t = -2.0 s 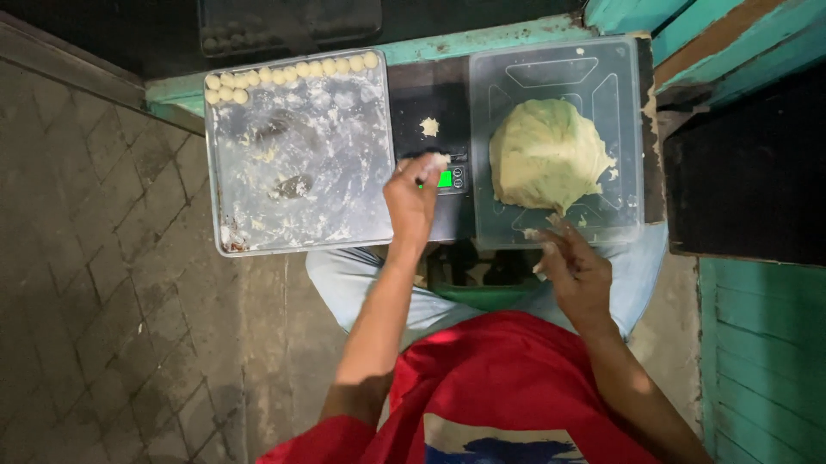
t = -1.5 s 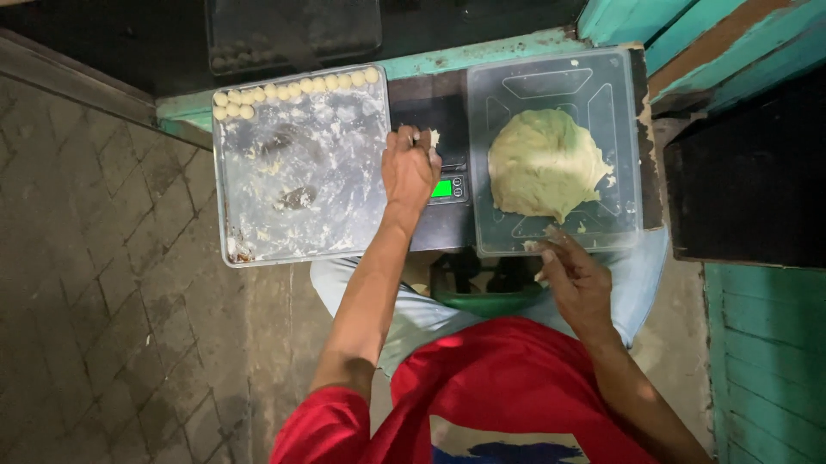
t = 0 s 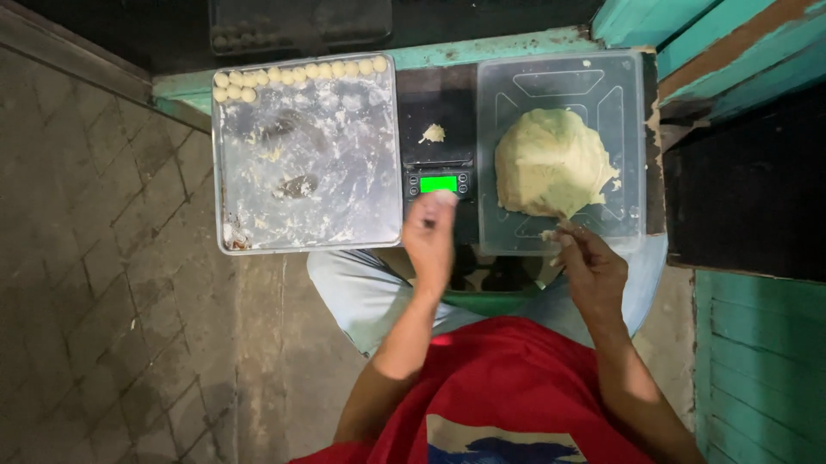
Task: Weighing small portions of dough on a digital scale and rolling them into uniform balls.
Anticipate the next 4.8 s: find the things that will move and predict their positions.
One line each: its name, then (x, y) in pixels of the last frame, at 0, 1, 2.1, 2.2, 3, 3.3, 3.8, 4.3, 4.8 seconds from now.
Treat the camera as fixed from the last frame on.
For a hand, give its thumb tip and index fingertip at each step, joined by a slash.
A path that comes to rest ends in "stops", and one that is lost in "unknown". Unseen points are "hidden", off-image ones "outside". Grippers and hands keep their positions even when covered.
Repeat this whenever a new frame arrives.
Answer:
left hand: (448, 205)/(446, 197) (528, 247)/(537, 247) (533, 245)/(531, 236) (538, 240)/(536, 228) (526, 233)/(521, 228) (533, 243)/(534, 232) (523, 235)/(519, 237) (523, 230)/(519, 255) (508, 238)/(510, 238)
right hand: (566, 235)/(564, 225) (559, 235)/(567, 235) (568, 229)/(571, 233) (567, 237)/(564, 235) (555, 239)/(547, 241) (542, 242)/(539, 244) (529, 243)/(535, 233) (525, 244)/(534, 236) (519, 251)/(523, 227)

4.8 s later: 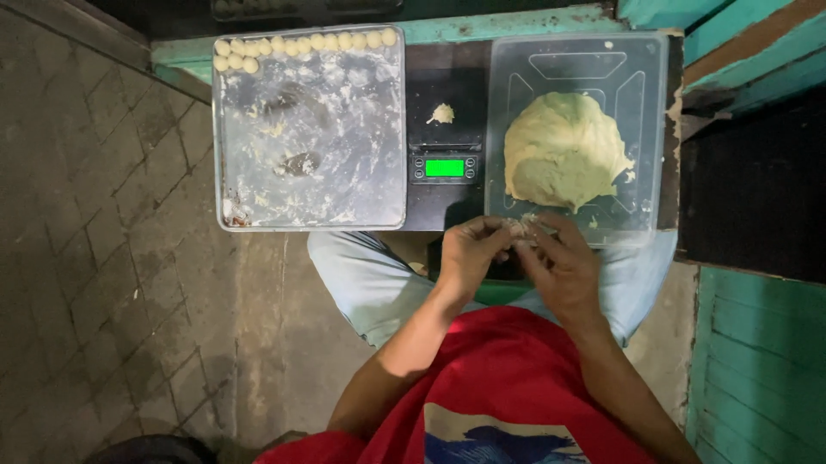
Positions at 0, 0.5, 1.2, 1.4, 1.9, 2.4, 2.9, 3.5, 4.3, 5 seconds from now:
left hand: (513, 228)/(515, 228) (445, 131)/(441, 136) (431, 119)/(435, 111) (435, 116)/(428, 108) (429, 119)/(428, 97) (508, 225)/(504, 224) (501, 232)/(506, 226) (507, 231)/(507, 225) (497, 214)/(508, 205) (416, 108)/(415, 92)
right hand: (524, 242)/(530, 217) (542, 239)/(558, 211) (562, 264)/(572, 248) (566, 284)/(572, 263) (538, 264)/(539, 245) (559, 232)/(558, 222) (550, 241)/(549, 229) (553, 239)/(551, 233) (564, 236)/(556, 235) (576, 214)/(577, 215)

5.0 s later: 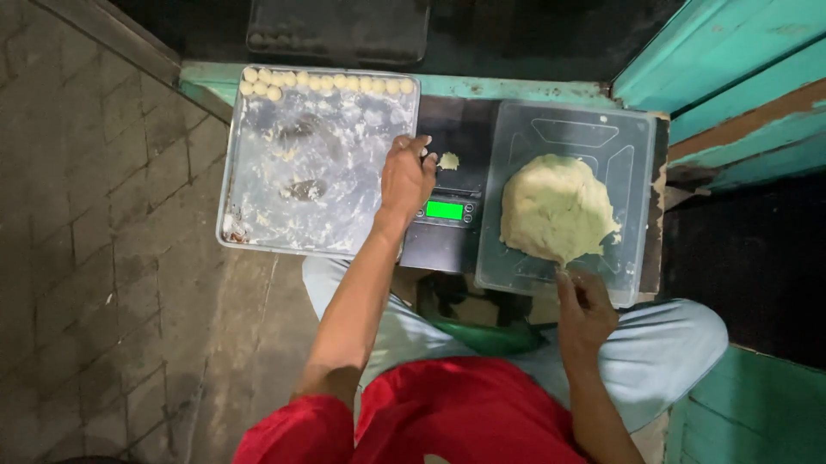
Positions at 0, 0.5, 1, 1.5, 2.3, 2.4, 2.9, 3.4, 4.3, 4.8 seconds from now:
small dough portion: (449, 161) (449, 161) (449, 165) (447, 147) (470, 165) (500, 215) (517, 267) hidden hidden hidden
left hand: (429, 154)/(429, 140) (442, 168)/(440, 157) (448, 170)/(452, 165) (448, 156)/(450, 145) (461, 171)/(458, 156) (489, 219)/(486, 201) (507, 303)/(509, 263) (449, 245)/(476, 241) (451, 274)/(487, 266) (435, 267)/(454, 251)
right hand: (569, 270)/(570, 271) (557, 276)/(559, 273) (533, 279)/(535, 274) (539, 275)/(542, 273) (537, 261)/(537, 248) (529, 252)/(529, 242) (518, 263)/(521, 262) (458, 313)/(454, 271) (427, 319)/(427, 259) (431, 313)/(429, 252)

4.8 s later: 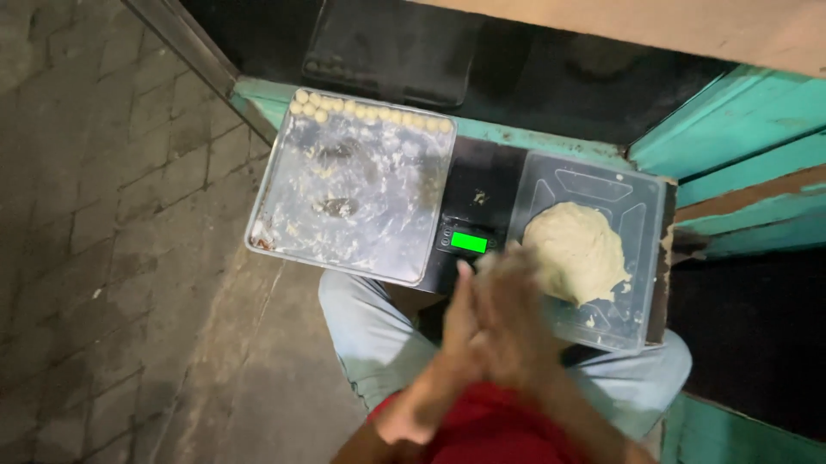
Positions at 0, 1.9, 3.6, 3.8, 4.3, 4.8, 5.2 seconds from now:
small dough portion: hidden hidden hidden hidden hidden (339, 134) (327, 104)
left hand: (482, 285)/(496, 273) (515, 286)/(497, 259) (479, 252)/(513, 246) (486, 267)/(513, 266) (469, 257)/(474, 244) (347, 141)/(336, 125) (332, 110)/(317, 86)
right hand: (479, 326)/(486, 268) (485, 312)/(497, 253) (469, 296)/(471, 247) (468, 288)/(461, 236) (629, 256)/(590, 239) (631, 292)/(610, 300) (636, 292)/(607, 294)

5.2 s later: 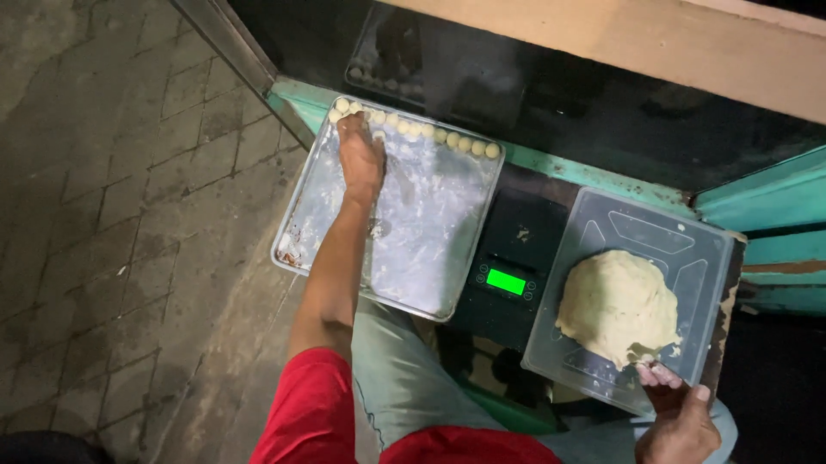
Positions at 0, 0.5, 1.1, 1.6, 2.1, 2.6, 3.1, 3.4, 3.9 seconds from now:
left hand: (374, 138)/(361, 112) (389, 159)/(381, 154) (383, 153)/(368, 138) (371, 149)/(356, 139) (369, 142)/(348, 129) (507, 303)/(513, 297) (577, 389)/(580, 375) (604, 400)/(599, 388) (603, 396)/(604, 386)
right hand: (702, 386)/(664, 379) (703, 382)/(666, 375) (705, 383)/(667, 375) (705, 384)/(666, 376) (707, 388)/(666, 381) (656, 370)/(661, 369) (679, 386)/(706, 375) (639, 379)/(672, 378) (639, 366)/(662, 368)

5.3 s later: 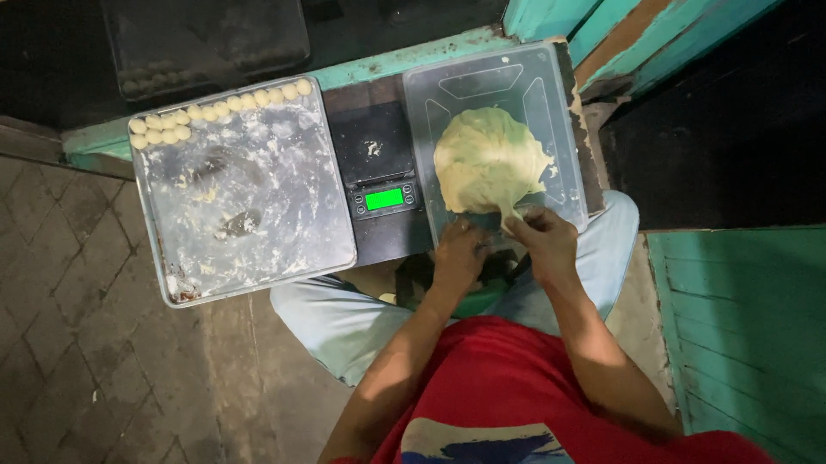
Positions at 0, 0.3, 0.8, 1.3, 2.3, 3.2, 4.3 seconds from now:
small dough portion: (511, 218) (510, 218) (483, 219) (466, 222) (457, 228) (449, 233) (453, 248)
left hand: (488, 248)/(486, 240) (489, 246)/(486, 233) (476, 229)/(469, 211) (464, 225)/(459, 217) (467, 234)/(453, 222) (457, 238)/(448, 225) (458, 248)/(449, 234)
right hand: (508, 219)/(518, 221) (516, 214)/(519, 217) (520, 225)/(493, 221) (500, 233)/(480, 223) (520, 240)/(507, 210) (474, 264)/(495, 212) (458, 254)/(464, 235)

